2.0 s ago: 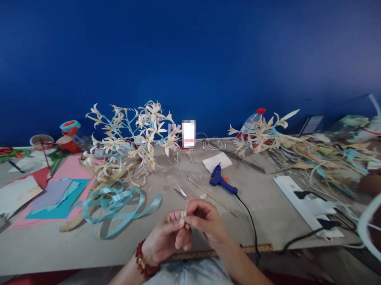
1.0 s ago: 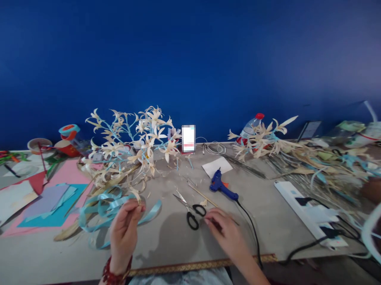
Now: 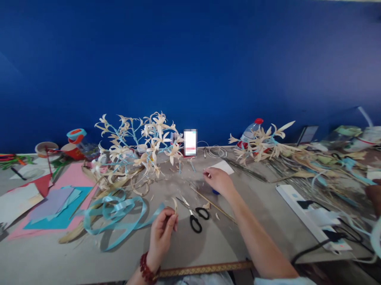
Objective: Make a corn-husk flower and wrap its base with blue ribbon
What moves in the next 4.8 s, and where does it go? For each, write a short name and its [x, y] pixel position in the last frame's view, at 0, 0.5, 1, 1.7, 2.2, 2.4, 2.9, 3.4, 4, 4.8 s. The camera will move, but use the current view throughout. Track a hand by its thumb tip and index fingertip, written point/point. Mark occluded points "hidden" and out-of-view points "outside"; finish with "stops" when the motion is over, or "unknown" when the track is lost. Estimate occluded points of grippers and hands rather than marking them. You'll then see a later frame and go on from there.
small corn-husk flower: [175, 204] [176, 204] [177, 204] [180, 206] [180, 207] [180, 207] [180, 207] [180, 207] [179, 208] [165, 203]
blue hot glue gun: [215, 190] [222, 187] [244, 180] [212, 233] [210, 232] [210, 233] [211, 234] [209, 236] [210, 234] [218, 189]
left hand: [175, 214]/[177, 219] [176, 215]/[178, 219] [177, 214]/[178, 218] [180, 215]/[181, 222] [179, 215]/[181, 223] [179, 216]/[181, 223] [179, 216]/[181, 223] [179, 216]/[181, 223] [178, 218]/[180, 226] [166, 212]/[168, 215]
right hand: [205, 176]/[204, 177] [229, 196]/[224, 187] [236, 179]/[232, 183] [208, 241]/[205, 231] [208, 239]/[205, 229] [208, 239]/[205, 234] [208, 240]/[206, 235] [209, 243]/[207, 239] [206, 239]/[205, 232] [213, 185]/[212, 184]

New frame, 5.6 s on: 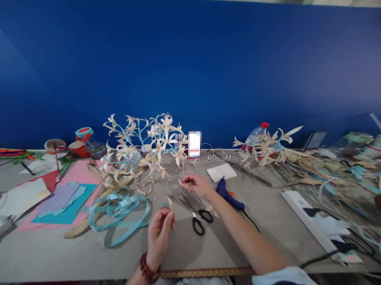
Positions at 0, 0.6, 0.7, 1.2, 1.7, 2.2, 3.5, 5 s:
small corn-husk flower: [170, 203] [179, 208] [182, 208] [178, 203] [184, 207] [184, 207] [188, 212] [189, 212]
corn-husk petal: [181, 183] [187, 213] [187, 214] [185, 216] [189, 222] [195, 218] [191, 209] [192, 210]
left hand: [171, 213]/[173, 219] [178, 218]/[182, 221] [180, 218]/[183, 222] [179, 209]/[180, 213] [184, 215]/[186, 221] [184, 216]/[184, 223] [188, 220]/[189, 227] [187, 221]/[189, 228]
right hand: [181, 183]/[181, 185] [193, 220]/[188, 222] [192, 220]/[188, 223] [192, 222]/[187, 218] [193, 220]/[195, 223] [197, 224]/[198, 221] [196, 210]/[193, 212] [196, 213]/[193, 211]

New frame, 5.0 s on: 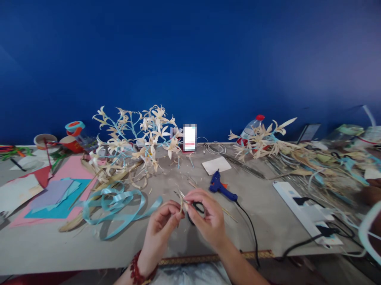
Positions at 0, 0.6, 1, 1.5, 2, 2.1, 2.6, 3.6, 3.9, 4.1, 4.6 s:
small corn-husk flower: [182, 203] [183, 204] [183, 209] [178, 215] [184, 212] [184, 210] [173, 200] [168, 187] stops
blue hot glue gun: [220, 185] [220, 185] [220, 185] [220, 185] [220, 185] [220, 185] [219, 185] [202, 204] [191, 204] [186, 207] [186, 206]
left hand: [180, 212]/[181, 219] [181, 213]/[183, 221] [180, 214]/[184, 220] [178, 221]/[181, 225] [182, 218]/[183, 220] [183, 218]/[184, 218] [172, 207]/[174, 213] [169, 193]/[171, 197] stops
right hand: [189, 204]/[185, 202] [189, 205]/[186, 205] [194, 210]/[191, 206] [182, 223]/[180, 221] [183, 219]/[187, 220] [184, 216]/[188, 219] [219, 195]/[219, 184] [198, 208]/[199, 199] [189, 208]/[188, 200] [188, 211]/[185, 203] [188, 209]/[187, 204]

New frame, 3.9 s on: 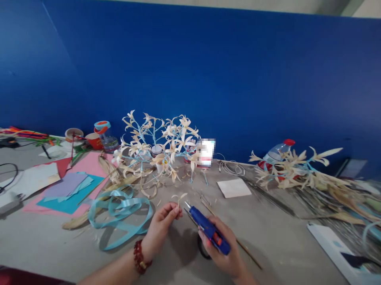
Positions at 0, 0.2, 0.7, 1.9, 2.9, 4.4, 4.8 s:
blue hot glue gun: [209, 230] [204, 232] [204, 231] [203, 233] [203, 234] [234, 208] [234, 210]
right hand: [204, 234]/[203, 223] [202, 237]/[200, 227] [203, 235]/[202, 229] [201, 236]/[202, 233] [201, 238]/[203, 236] [239, 215]/[237, 206] [188, 176]/[188, 177]

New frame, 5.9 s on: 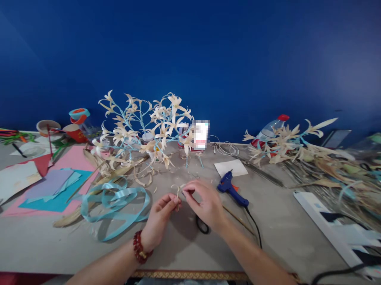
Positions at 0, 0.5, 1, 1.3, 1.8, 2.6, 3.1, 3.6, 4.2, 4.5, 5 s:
small corn-husk flower: [178, 192] [179, 195] [180, 196] [180, 196] [180, 196] [181, 194] [181, 196] [181, 195] [183, 200] stops
corn-husk petal: [182, 188] [182, 190] [183, 192] [183, 193] [183, 193] [185, 193] [186, 195] [186, 194] hidden hidden hidden
left hand: [178, 198]/[180, 202] [180, 199]/[181, 203] [180, 200]/[182, 203] [180, 200]/[182, 204] [180, 201]/[182, 204] [180, 201]/[181, 207] [182, 203]/[182, 208] [182, 202]/[182, 209] [183, 205]/[184, 210] [183, 205]/[186, 211] [181, 207]/[183, 217]
right hand: [187, 190]/[184, 193] [187, 192]/[184, 193] [188, 192]/[184, 194] [188, 192]/[184, 194] [188, 193]/[184, 194] [188, 195]/[185, 194] [188, 195]/[186, 197] [188, 195]/[185, 196] [189, 202]/[188, 201] [189, 202]/[188, 202] [201, 196]/[200, 192]

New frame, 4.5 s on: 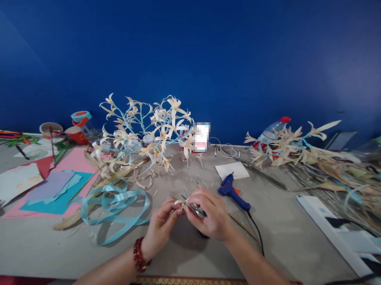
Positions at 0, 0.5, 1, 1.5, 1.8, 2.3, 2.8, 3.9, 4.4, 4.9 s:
small corn-husk flower: [182, 204] [180, 204] [180, 203] [183, 208] [183, 205] [179, 198] stops
blue hot glue gun: [231, 192] [231, 192] [231, 192] [231, 192] [231, 192] [230, 192] [249, 184] [210, 225] stops
left hand: [182, 209]/[185, 215] [180, 211]/[182, 221] [179, 213]/[180, 222] [182, 216]/[183, 220] [182, 215]/[182, 214] [180, 208]/[180, 211] stops
right hand: [188, 206]/[187, 206] [201, 200]/[199, 196] [185, 207]/[185, 207] [182, 217]/[186, 215] [180, 214]/[187, 214] [227, 200]/[226, 192] [250, 192]/[246, 190] [207, 232]/[206, 222] stops

